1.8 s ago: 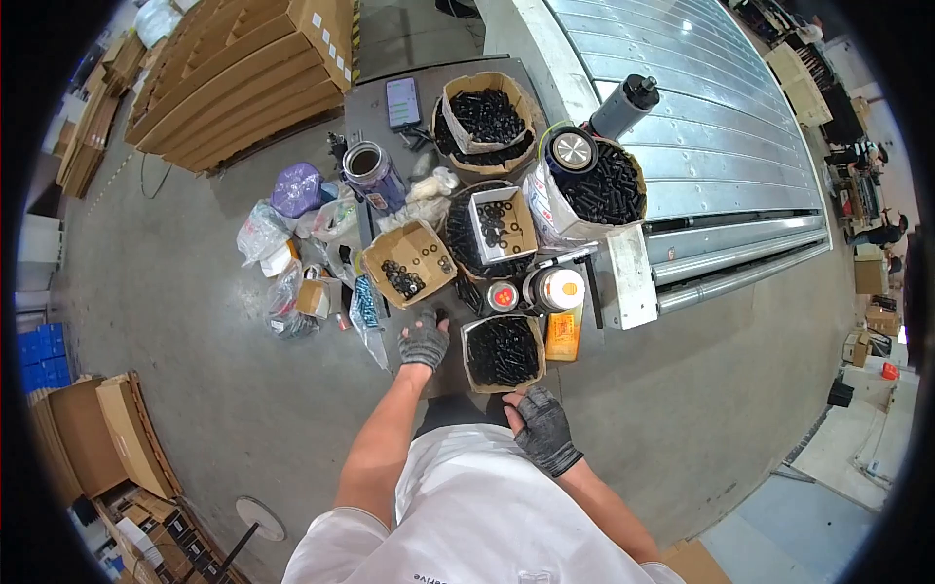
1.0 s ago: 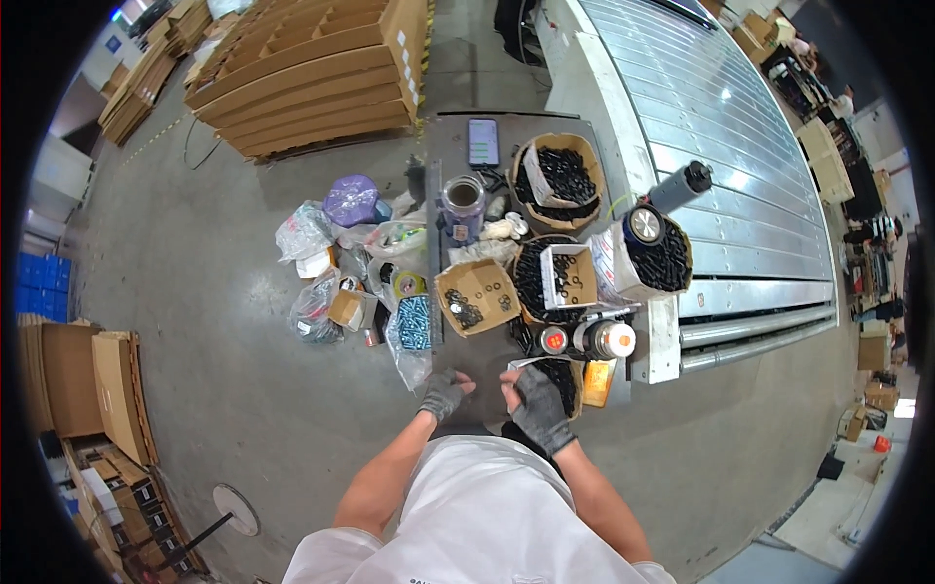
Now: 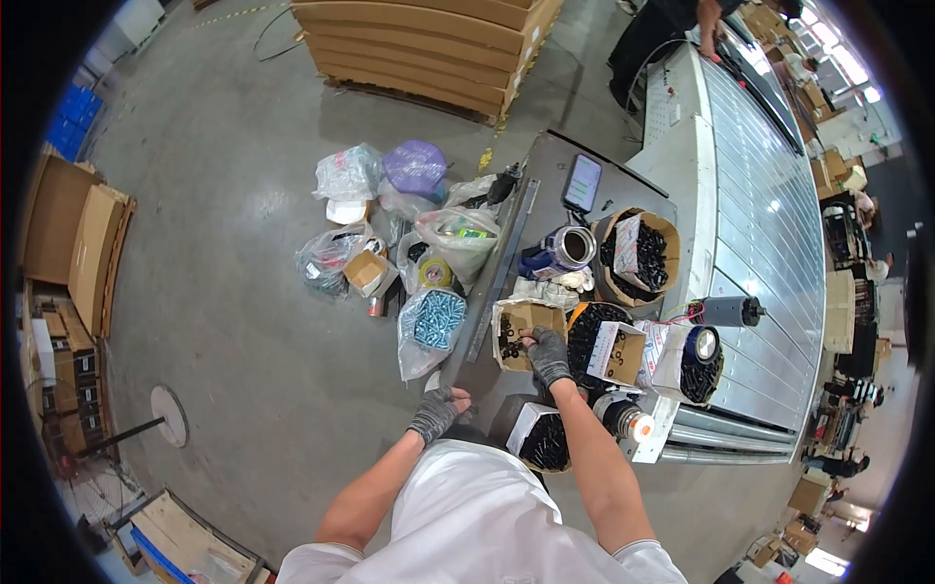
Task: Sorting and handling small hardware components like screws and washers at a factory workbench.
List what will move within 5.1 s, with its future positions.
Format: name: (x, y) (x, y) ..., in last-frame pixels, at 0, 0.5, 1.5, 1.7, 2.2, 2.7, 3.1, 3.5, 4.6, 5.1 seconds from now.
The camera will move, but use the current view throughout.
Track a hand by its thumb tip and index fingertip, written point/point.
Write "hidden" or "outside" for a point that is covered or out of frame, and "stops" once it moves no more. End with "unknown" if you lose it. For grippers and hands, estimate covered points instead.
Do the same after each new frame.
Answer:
handful of black screws: (460, 406) (483, 383) (519, 411) (527, 412) (541, 422) (541, 418) (528, 406) (525, 397) (547, 388) (551, 393)
handful of black washers: (527, 343) (550, 359) (546, 416) (545, 420) (548, 432) (548, 428) (549, 415) (554, 416) hidden hidden
left hand: (469, 403)/(469, 401) (492, 375)/(494, 370) (521, 399)/(522, 397) (520, 397)/(521, 401) (536, 410)/(533, 414) (535, 405)/(532, 413) (521, 394)/(523, 400) (524, 382)/(528, 377) (537, 382)/(538, 375) (541, 381)/(545, 379)
right hand: (526, 340)/(524, 335) (567, 350)/(557, 347) (558, 420)/(556, 400) (559, 423)/(558, 406) (561, 434)/(554, 418) (557, 425)/(550, 412) (574, 427)/(566, 402) (568, 426)/(563, 402) (567, 400)/(563, 380) (563, 404)/(564, 398)

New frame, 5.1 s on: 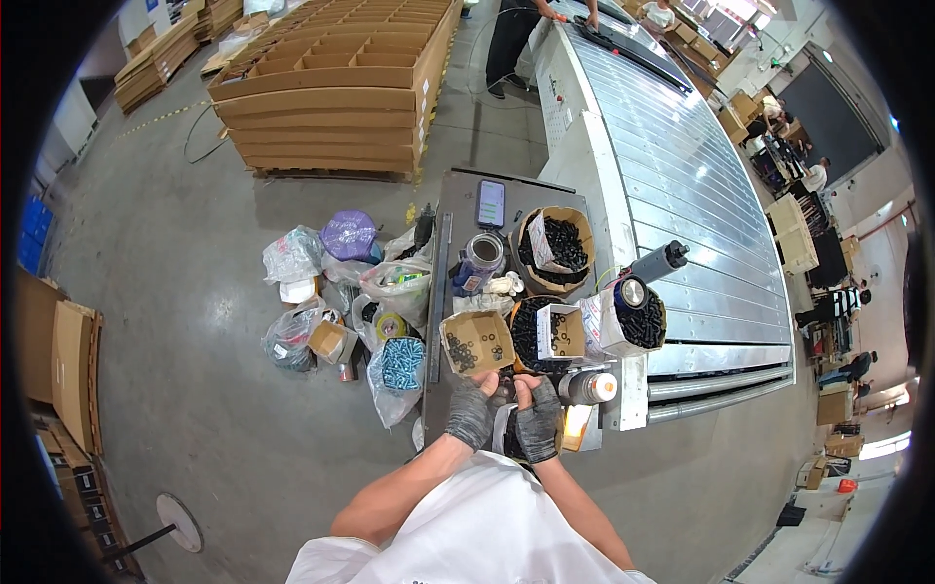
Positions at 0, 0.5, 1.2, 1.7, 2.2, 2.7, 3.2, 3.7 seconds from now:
handful of black screws: (505, 381) (504, 404) (526, 451) (535, 452) (535, 443) (538, 447) hidden hidden
left hand: (493, 375)/(498, 372) (494, 397)/(502, 395) (523, 454)/(527, 445) (530, 454)/(533, 445) (528, 446)/(533, 441) (533, 451)/(536, 446) (473, 439)/(473, 435) (455, 448)/(454, 446)
right hand: (518, 386)/(518, 382) (515, 406)/(517, 396) (537, 456)/(539, 450) (543, 456)/(547, 452) (543, 448)/(547, 443) (543, 455)/(547, 450) (555, 464)/(559, 460) (552, 445)/(557, 443)

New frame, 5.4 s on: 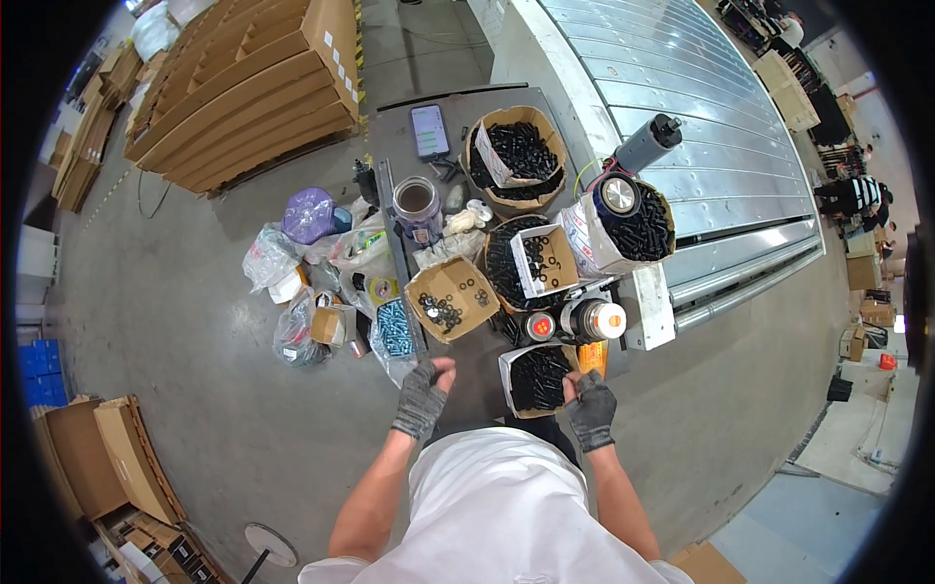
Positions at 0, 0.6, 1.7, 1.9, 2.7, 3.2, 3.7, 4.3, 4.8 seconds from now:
handful of black screws: hidden hidden hidden hidden (454, 378) (458, 382) (437, 393) (441, 382) (440, 363)
left hand: (452, 372)/(450, 363) (459, 301)/(459, 288) (463, 367)/(459, 348) (465, 368)/(463, 352) (453, 373)/(453, 370) (457, 380)/(460, 375) (442, 390)/(445, 385) (447, 378)/(449, 371) (438, 356)/(440, 348)
right hand: (568, 382)/(571, 377) (519, 388)/(518, 372) (484, 342)/(485, 340) (480, 350)/(479, 344) (458, 381)/(461, 371) (461, 375)/(464, 370) (449, 317)/(432, 297) (475, 302)/(467, 294) (490, 308)/(477, 299)

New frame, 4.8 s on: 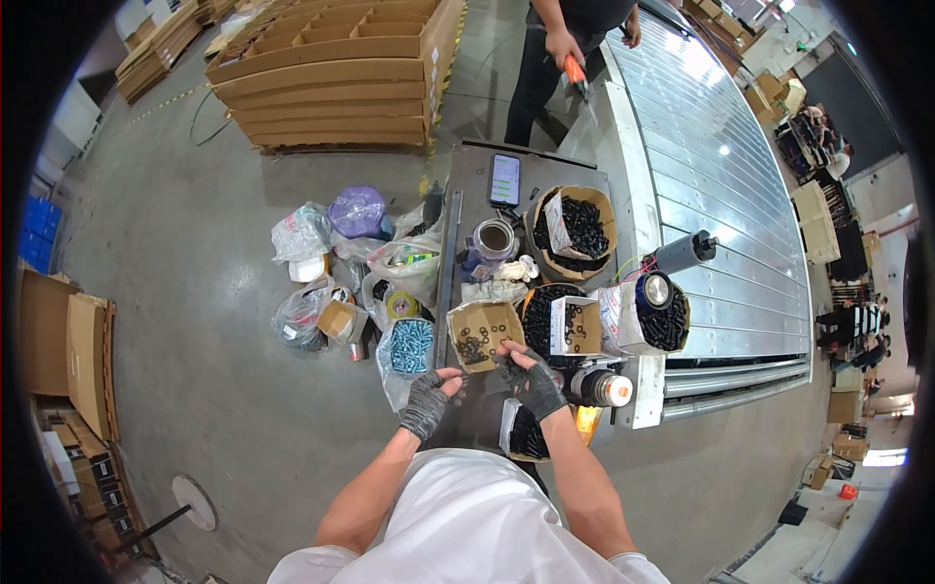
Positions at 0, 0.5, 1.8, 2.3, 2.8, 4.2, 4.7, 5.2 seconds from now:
handful of black screws: (456, 388) (459, 385) (474, 387) (477, 387) (478, 385) (491, 371) stops
handful of black washers: (507, 362) (503, 376) (497, 384) stops
left hand: (457, 382)/(460, 375) (462, 377)/(465, 371) (475, 382)/(476, 381) (476, 382)/(476, 385) (475, 377)/(480, 382) (486, 375)/(485, 368) stops
right hand: (517, 354)/(507, 342) (512, 372)/(501, 357) (515, 373)/(509, 365) (511, 372)/(505, 364) stops

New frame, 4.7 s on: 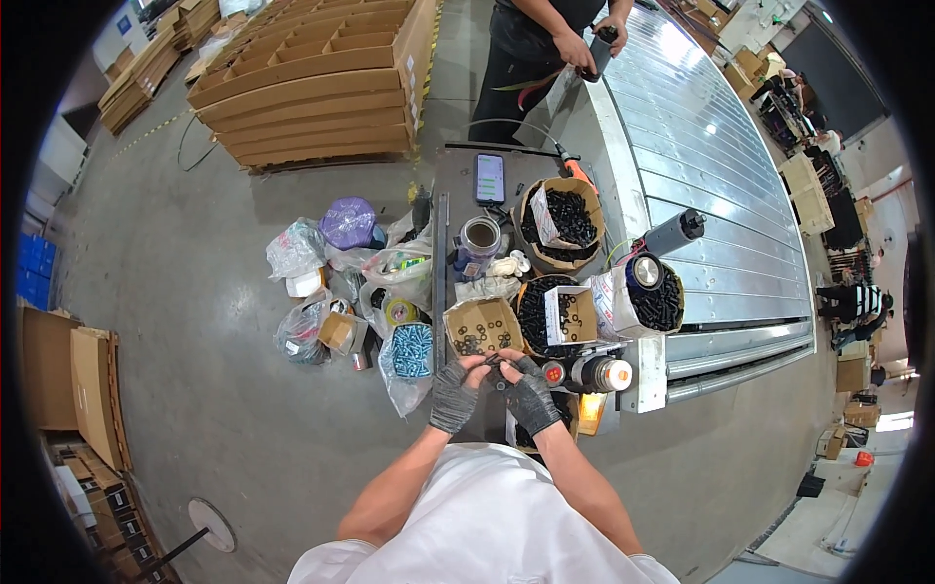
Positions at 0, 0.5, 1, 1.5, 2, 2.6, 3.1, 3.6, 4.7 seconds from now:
right hand: (505, 365)/(500, 352) (507, 364)/(502, 352) (509, 363)/(504, 352) (507, 361)/(500, 355) (502, 364)/(500, 354) (525, 360)/(511, 349) (524, 361)/(514, 346) (522, 364)/(513, 358) (523, 378)/(519, 364)

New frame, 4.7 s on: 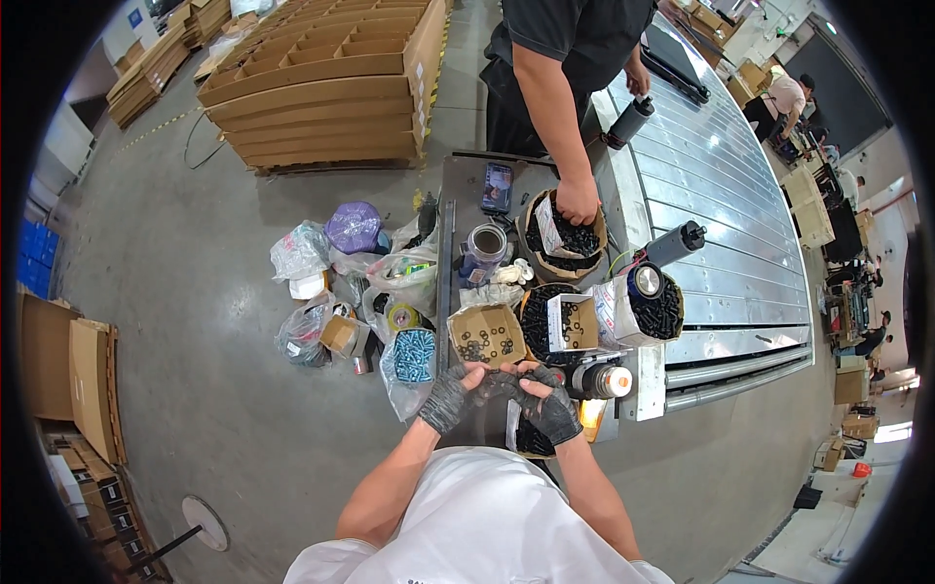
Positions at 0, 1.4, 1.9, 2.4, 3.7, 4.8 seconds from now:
handful of black screws: (488, 375) (496, 372) (502, 375) (504, 373) (533, 430) (534, 462)
left hand: (480, 371)/(487, 369) (489, 369)/(497, 370) (493, 371)/(501, 371) (493, 370)/(501, 371) (528, 432)/(533, 416) (528, 469)/(532, 459)
right hand: (525, 383)/(522, 368) (524, 372)/(515, 358) (516, 369)/(505, 367) (521, 366)/(512, 364) (546, 428)/(546, 423) (541, 472)/(540, 468)

